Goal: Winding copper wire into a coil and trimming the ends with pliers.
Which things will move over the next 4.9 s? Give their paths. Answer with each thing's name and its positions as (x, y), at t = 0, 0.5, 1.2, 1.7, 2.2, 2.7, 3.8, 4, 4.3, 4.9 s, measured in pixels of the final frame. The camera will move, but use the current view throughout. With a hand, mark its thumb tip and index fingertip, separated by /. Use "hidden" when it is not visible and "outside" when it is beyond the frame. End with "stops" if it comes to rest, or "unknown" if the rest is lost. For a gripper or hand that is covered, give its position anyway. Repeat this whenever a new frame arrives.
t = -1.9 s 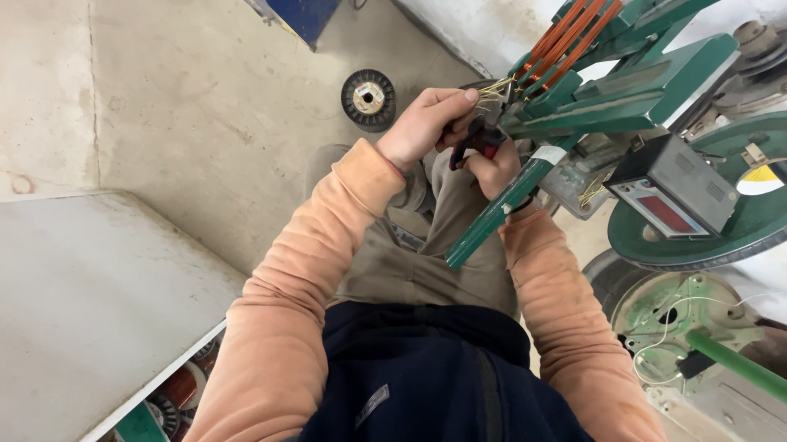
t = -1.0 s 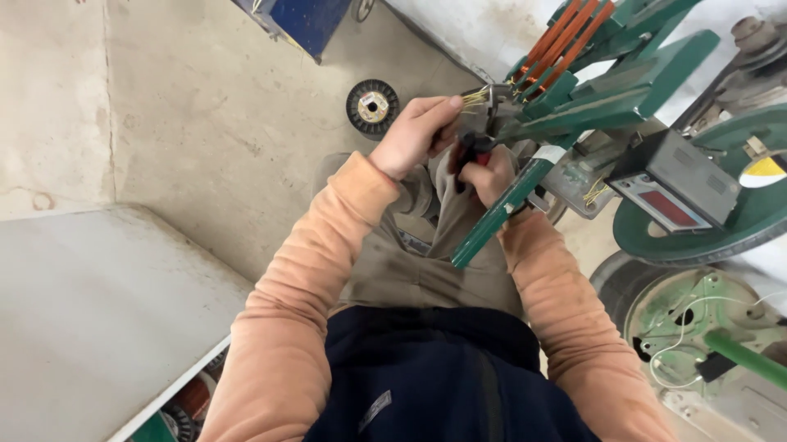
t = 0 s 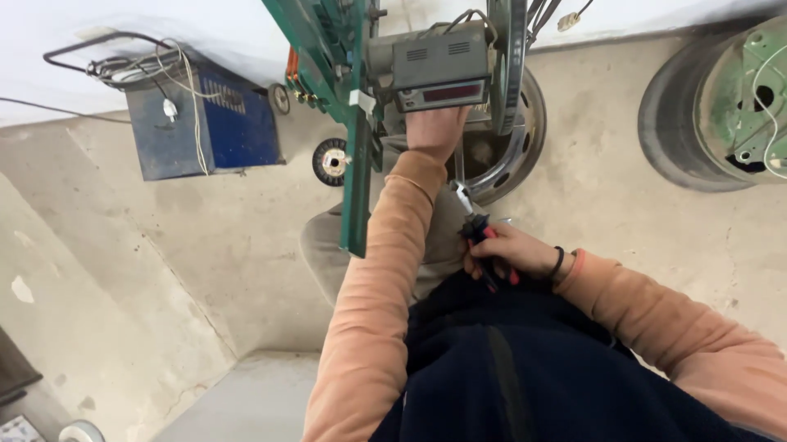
red and black cutting pliers: (476, 228) (471, 225) (471, 216) (503, 202) (500, 207) (517, 191) (500, 195) (500, 192) (483, 198) (381, 167)
green rotating winding frame: (347, 74) (347, 74) (359, 84) (370, 68) (382, 76) stops
bunch of yellow wire ends: hidden hidden hidden (281, 144) (281, 144) (312, 107) (330, 128) (320, 129) (309, 129) (303, 127)
left hand: (475, 107)/(463, 97) (443, 175)/(431, 163) (406, 215)/(391, 177) (383, 215)/(380, 179) (342, 212)/(331, 174) (343, 111)/(336, 99) (358, 133)/(359, 118) (346, 134)/(364, 140) (324, 132)/(345, 155) (325, 135)/(339, 159)
right hand: (474, 251)/(461, 255) (469, 245)/(455, 247) (464, 231)/(452, 230) (490, 219)/(482, 211) (489, 219)/(479, 213) (507, 207)/(495, 202) (493, 209)/(480, 206) (493, 207)/(478, 203) (476, 216)/(467, 213) (391, 201)/(366, 184)

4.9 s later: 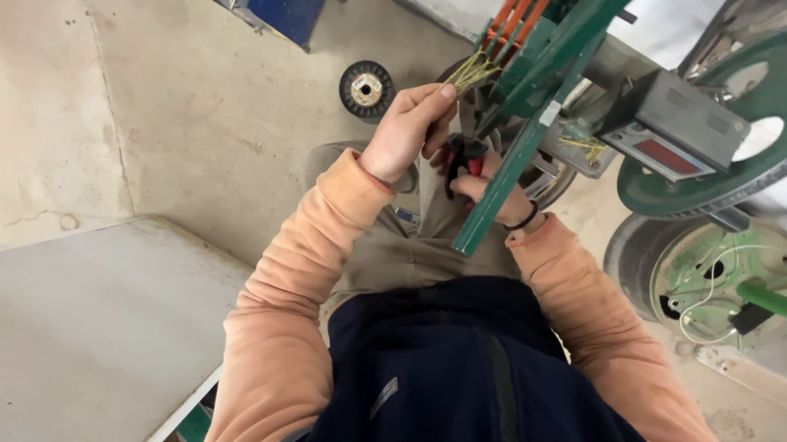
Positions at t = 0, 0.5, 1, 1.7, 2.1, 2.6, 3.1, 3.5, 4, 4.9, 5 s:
red and black cutting pliers: (466, 149) (470, 131) (468, 129) (467, 129) (464, 126) (452, 136) (458, 128) (458, 127) (460, 124) (449, 122) (451, 122)
bunch of yellow wire ends: (470, 74) (462, 63) (459, 63) (453, 64) (447, 67) (442, 65) (439, 67) stops
left hand: (447, 87)/(443, 120) (447, 83)/(437, 117) (446, 82)/(436, 114) (440, 80)/(433, 111) (439, 80)/(429, 114) (435, 77)/(429, 112) (433, 78)/(424, 114) stops
right hand: (456, 186)/(440, 157) (460, 168)/(445, 149) (457, 166)/(438, 143) (452, 160)/(444, 150) (450, 160)/(438, 145) (446, 171)/(429, 151) (452, 167)/(432, 141) (452, 168)/(431, 145) (451, 165)/(434, 146) (446, 160)/(421, 143) (446, 160)/(421, 145)

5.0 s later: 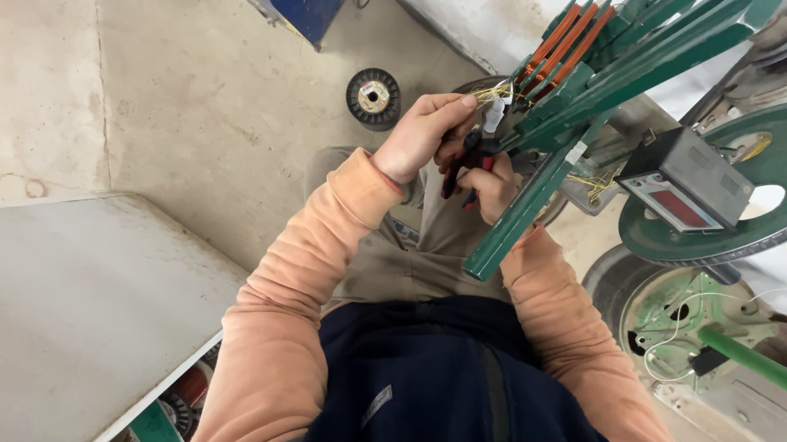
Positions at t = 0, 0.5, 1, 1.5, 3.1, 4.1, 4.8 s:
red and black cutting pliers: (481, 144) (478, 174) (567, 290) (619, 306) hidden (725, 218) hidden
green rotating winding frame: (590, 98) (590, 98) (590, 98) (590, 98) (590, 98) (561, 72) (573, 107)
bunch of yellow wire ends: (489, 95) (456, 105) (575, 172) hidden hidden hidden hidden
left hand: (470, 98)/(457, 132) (440, 111)/(431, 142) (564, 181)/(560, 173) (554, 163)/(558, 145) (458, 167)/(469, 164) (451, 122)/(469, 115) (513, 207)/(526, 197)
right hand: (470, 180)/(447, 161) (473, 215)/(443, 189) (517, 304)/(494, 290) (524, 307)/(498, 290) unknown

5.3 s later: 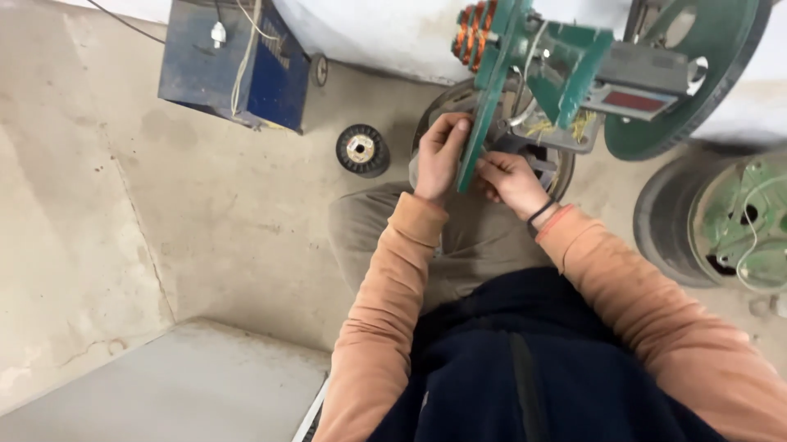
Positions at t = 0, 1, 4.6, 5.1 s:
green rotating winding frame: (507, 68) (504, 50) (458, 80) (458, 80)
copper wire coil: (473, 37) (473, 37) (440, 39) (478, 36)
left hand: (468, 122)/(476, 119) (464, 159)/(465, 129) (461, 71)/(451, 61) (470, 74)/(462, 59)
right hand: (482, 161)/(480, 175) (501, 191)/(503, 182) unknown

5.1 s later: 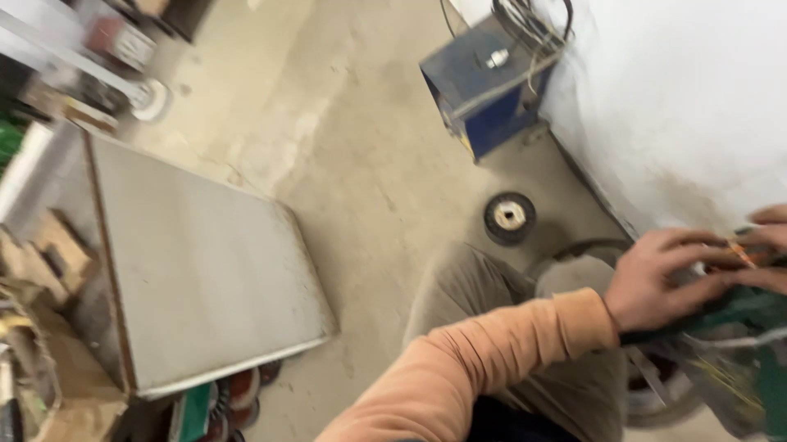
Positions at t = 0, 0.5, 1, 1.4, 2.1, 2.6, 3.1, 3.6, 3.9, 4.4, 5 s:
green rotating winding frame: (738, 313) (738, 313) (738, 313) (706, 281) (703, 304) (758, 334) (726, 325) (717, 315) stops
copper wire coil: (740, 254) (713, 219) (700, 213) (700, 222) (647, 234) (699, 258) (718, 266) (707, 258) (721, 258) (708, 257) (720, 259)
left hand: (721, 281)/(729, 265) (689, 231)/(694, 216) (676, 227)/(678, 220) (676, 237)/(680, 225) (629, 205)/(656, 225) (665, 249)/(681, 245) (619, 255)/(618, 247) (577, 281)/(582, 283) (665, 245)/(676, 248) (566, 250)/(569, 256) (608, 245)/(615, 246)
right hand: (724, 265)/(723, 245) outside (624, 309)/(642, 289) (640, 271)/(645, 268) (623, 322)/(619, 321) (586, 335)/(603, 307) (585, 328)/(610, 309) (580, 324)/(605, 304) (577, 325)/(602, 306) (574, 327)/(595, 306) (574, 326)/(595, 304)

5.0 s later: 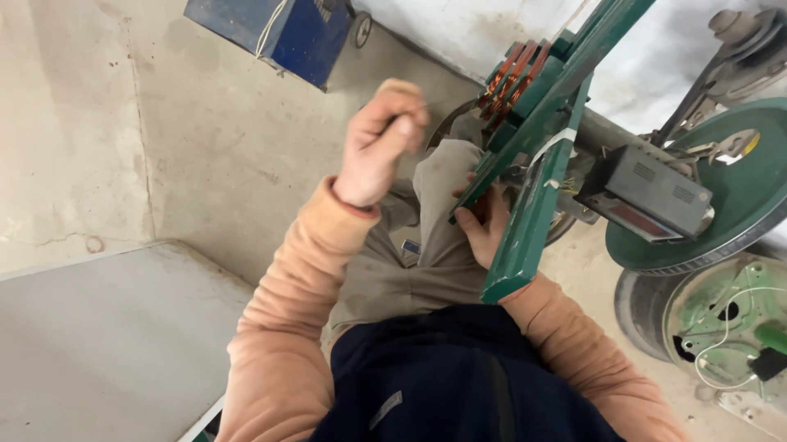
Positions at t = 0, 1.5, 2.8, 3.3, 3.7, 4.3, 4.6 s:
green rotating winding frame: (547, 129) (547, 125) (543, 127) (529, 121) stops
copper wire coil: (514, 81) (513, 81) (510, 87) (494, 77) (493, 70) (498, 76) (493, 78)
metal wrench: hidden hidden hidden hidden hidden (546, 189) (540, 230)
left hand: (415, 129)/(425, 124) (445, 134)/(451, 136) (476, 108)/(482, 102) (479, 97)/(480, 89) (473, 80)/(477, 83) (484, 79)/(480, 80) (457, 105)/(447, 97)
right hand: (459, 209)/(470, 176) (463, 210)/(470, 178) (461, 211)/(470, 174) (492, 219)/(509, 184) (521, 168)/(525, 154) (533, 209)/(545, 199) (532, 267)/(543, 262)

